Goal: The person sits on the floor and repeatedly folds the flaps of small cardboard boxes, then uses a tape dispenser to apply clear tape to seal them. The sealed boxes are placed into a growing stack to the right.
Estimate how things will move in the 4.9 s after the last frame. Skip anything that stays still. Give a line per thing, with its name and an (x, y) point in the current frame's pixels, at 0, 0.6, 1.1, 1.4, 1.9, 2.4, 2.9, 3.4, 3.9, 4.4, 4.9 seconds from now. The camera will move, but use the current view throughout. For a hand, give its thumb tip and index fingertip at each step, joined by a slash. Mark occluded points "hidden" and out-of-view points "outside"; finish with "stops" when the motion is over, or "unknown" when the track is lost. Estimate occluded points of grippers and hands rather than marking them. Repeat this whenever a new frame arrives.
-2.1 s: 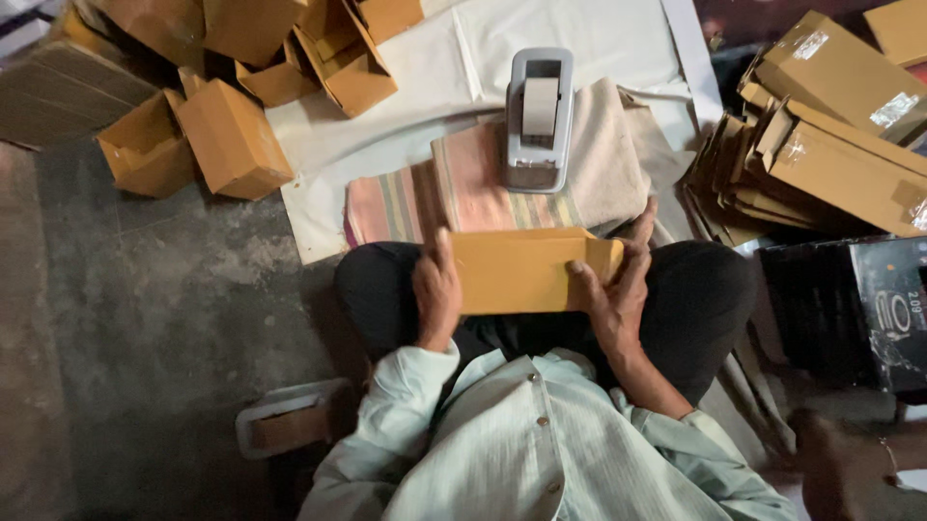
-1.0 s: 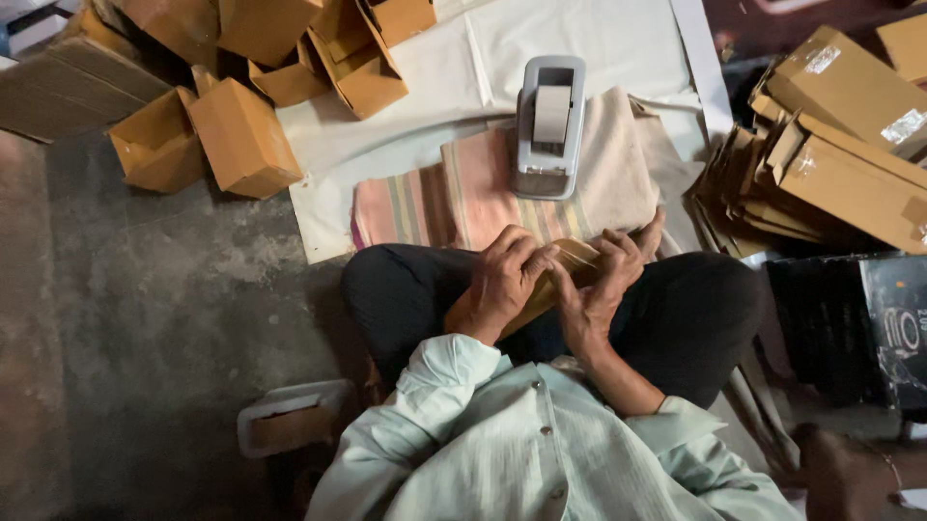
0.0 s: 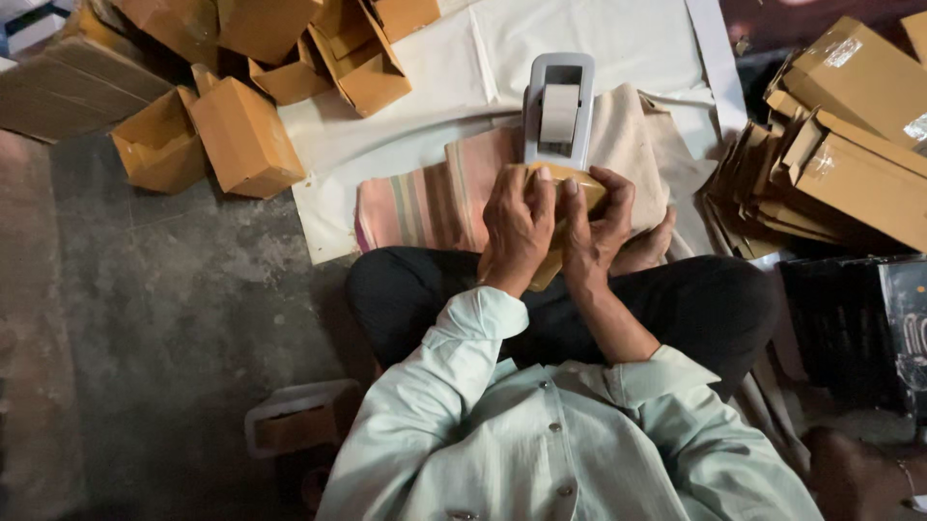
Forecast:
small brown cardboard box: (553, 224) (558, 233) (556, 236) (553, 244) (560, 240) (551, 234) (553, 222) (550, 225) (546, 234) (542, 237) (537, 242)
left hand: (548, 167)/(539, 171) (568, 163)/(544, 181) (574, 174)/(566, 172) (541, 193)/(532, 159) (511, 231)/(486, 201) (486, 206)/(491, 187) (479, 201)/(487, 188) (488, 204)/(486, 189) (479, 200)/(486, 201) (494, 214)/(483, 198) (566, 233)/(528, 196)
right hand: (572, 186)/(595, 175) (581, 181)/(588, 187) (582, 185)/(584, 179) (548, 219)/(550, 166) (612, 223)/(627, 196) (617, 212)/(618, 199) (636, 198)/(621, 177) (619, 200)/(599, 185) (620, 205)/(611, 199) (605, 212)/(604, 205) (598, 214)/(593, 208)

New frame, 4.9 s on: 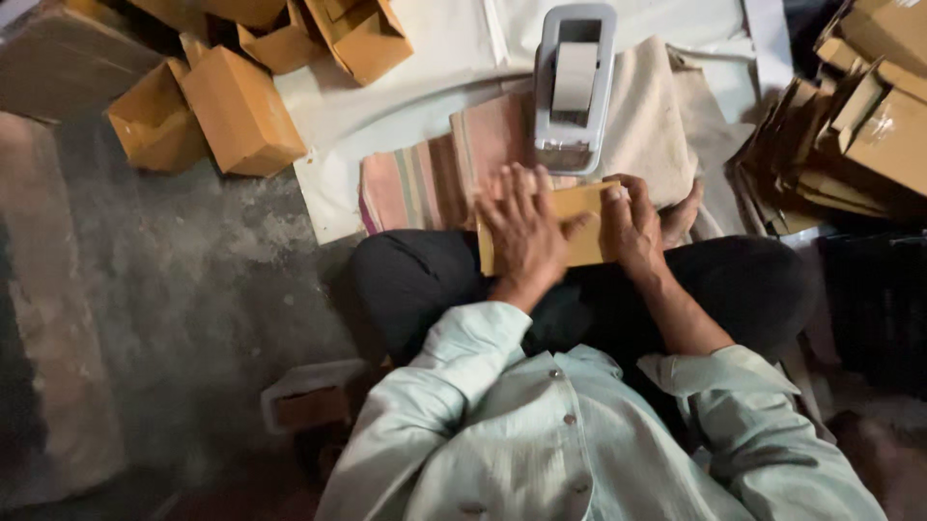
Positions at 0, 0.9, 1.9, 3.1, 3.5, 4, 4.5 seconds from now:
small brown cardboard box: (550, 227) (536, 255) (543, 249) (547, 239) (575, 215) (570, 212) (567, 217)
left hand: (581, 218)/(539, 179) (584, 248)/(565, 197) (534, 220)/(499, 215) (536, 286)/(514, 206) (567, 253)/(528, 173) (540, 206)/(498, 175) (539, 208)/(532, 201)
right hand: (617, 195)/(611, 187) (596, 214)/(590, 201) (596, 204)/(592, 199) (583, 207)/(585, 187) (614, 191)/(631, 170) (622, 193)/(626, 172) (588, 213)/(629, 170)

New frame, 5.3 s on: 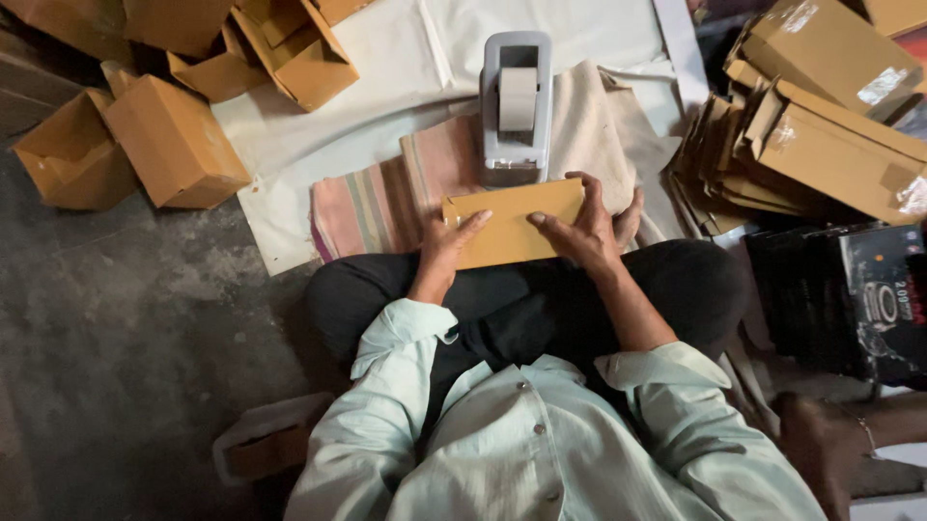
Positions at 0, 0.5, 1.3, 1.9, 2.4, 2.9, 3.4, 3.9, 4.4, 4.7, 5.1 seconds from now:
small brown cardboard box: (514, 224) outside hidden hidden hidden hidden hidden hidden hidden hidden hidden
brown cardboard box with taped flaps: hidden hidden hidden (780, 109) (558, 275) (548, 301) (494, 308) (491, 314) (487, 287) (496, 292) (515, 310)
flat brown cardboard box blank: hidden hidden hidden (787, 113) (605, 267) (587, 290) (654, 175) (650, 112) (641, 145) stops
left hand: (484, 214)/(481, 204) (458, 198)/(479, 210) (472, 206)/(480, 215) (622, 258)/(592, 186) (539, 231)/(531, 210) (529, 247)/(492, 234) (442, 285)/(446, 278) (448, 280)/(457, 274) (447, 255)/(446, 250) (465, 258)/(433, 220) (483, 262)/(480, 260)
right hand: (540, 217)/(569, 177) (909, 88)/outside (759, 103)/(774, 111) (784, 125)/(768, 143) (626, 252)/(620, 234) (615, 259)/(577, 252) (685, 178)/(680, 176) (680, 100)/(678, 104) (571, 217)/(569, 183) (504, 274)/(523, 218) (528, 267)/(539, 258)

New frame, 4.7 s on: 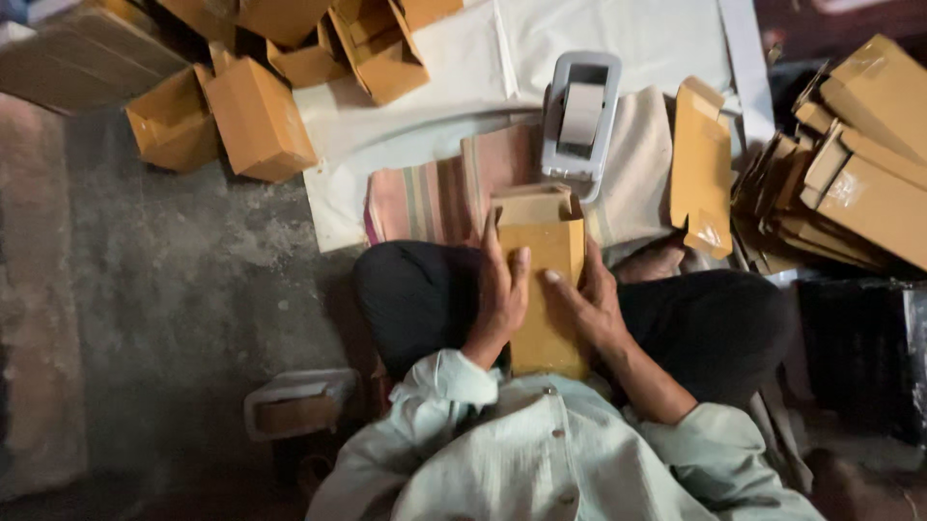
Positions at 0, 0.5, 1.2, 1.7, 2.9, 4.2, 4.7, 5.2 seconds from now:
brown cardboard box with taped flaps: (542, 287) (557, 307) (557, 309) (555, 289) (558, 290) (558, 287) (570, 295) (573, 303)
left hand: (519, 248)/(494, 208) (534, 256)/(529, 255) (556, 264)/(540, 242) (555, 230)/(550, 218) (549, 231)/(555, 229) (562, 215)/(563, 209) (554, 172)/(595, 199) (600, 201)/(595, 211)
right hand: (552, 271)/(577, 221) (575, 268)/(587, 262) (583, 266)/(589, 242) (606, 204)/(611, 196) (584, 226)/(607, 216) (580, 231)/(578, 230) (587, 228)/(583, 232) (585, 236)/(586, 236)

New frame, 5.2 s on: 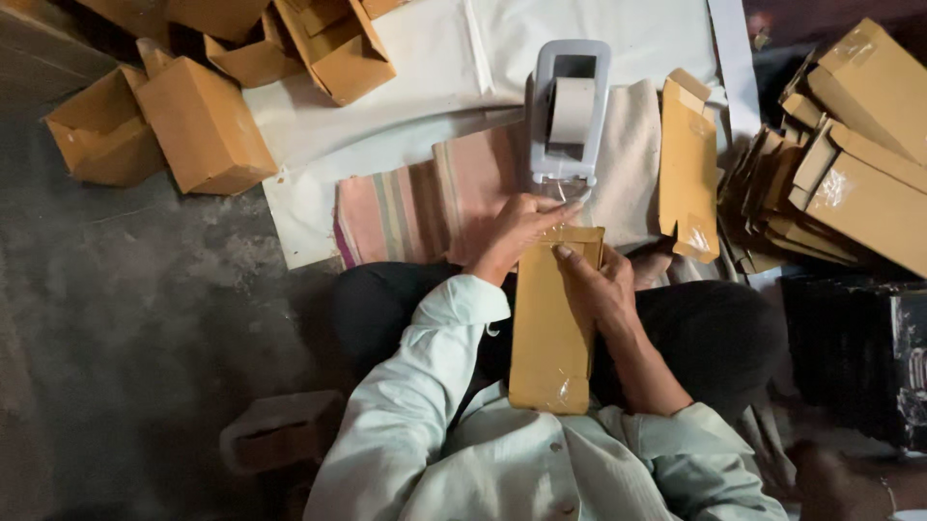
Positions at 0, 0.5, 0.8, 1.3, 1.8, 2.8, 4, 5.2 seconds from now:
brown cardboard box with taped flaps: (555, 318) (555, 302) (557, 314) (560, 366) (561, 356) (539, 326) (557, 335) (550, 264)
left hand: (578, 210)/(573, 216) (567, 200)/(563, 205) (550, 215)/(540, 224) (568, 320)/(549, 277) (590, 343)/(554, 313) (474, 302)/(454, 287) (650, 366)/(604, 292) (500, 231)/(481, 208)
right hand: (565, 250)/(565, 245) (565, 235)/(564, 234) (556, 251)/(558, 250) (557, 349)/(584, 324) (556, 352)/(574, 314) (609, 305)/(606, 281) (633, 303)/(611, 308) (615, 242)/(627, 222)

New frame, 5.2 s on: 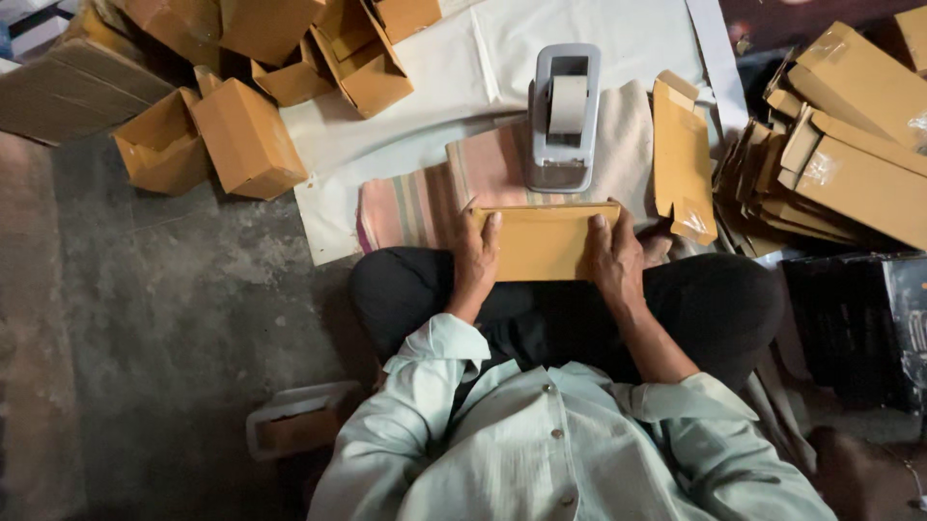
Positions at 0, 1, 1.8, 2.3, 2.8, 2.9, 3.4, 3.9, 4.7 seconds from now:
left hand: (496, 214)/(479, 196) (601, 267)/(580, 207) (569, 282)/(548, 204) (491, 204)/(484, 212) (579, 289)/(544, 214) (581, 286)/(544, 217) (595, 282)/(565, 218) (563, 297)/(536, 204) (574, 252)/(522, 188)
right hand: (600, 217)/(612, 202) (603, 200)/(592, 196) (593, 200)/(583, 198) (592, 197)/(582, 192) (579, 227)/(578, 219) (574, 232)/(571, 227) (574, 220)/(566, 222) (568, 218)/(572, 211) (590, 201)/(598, 192)

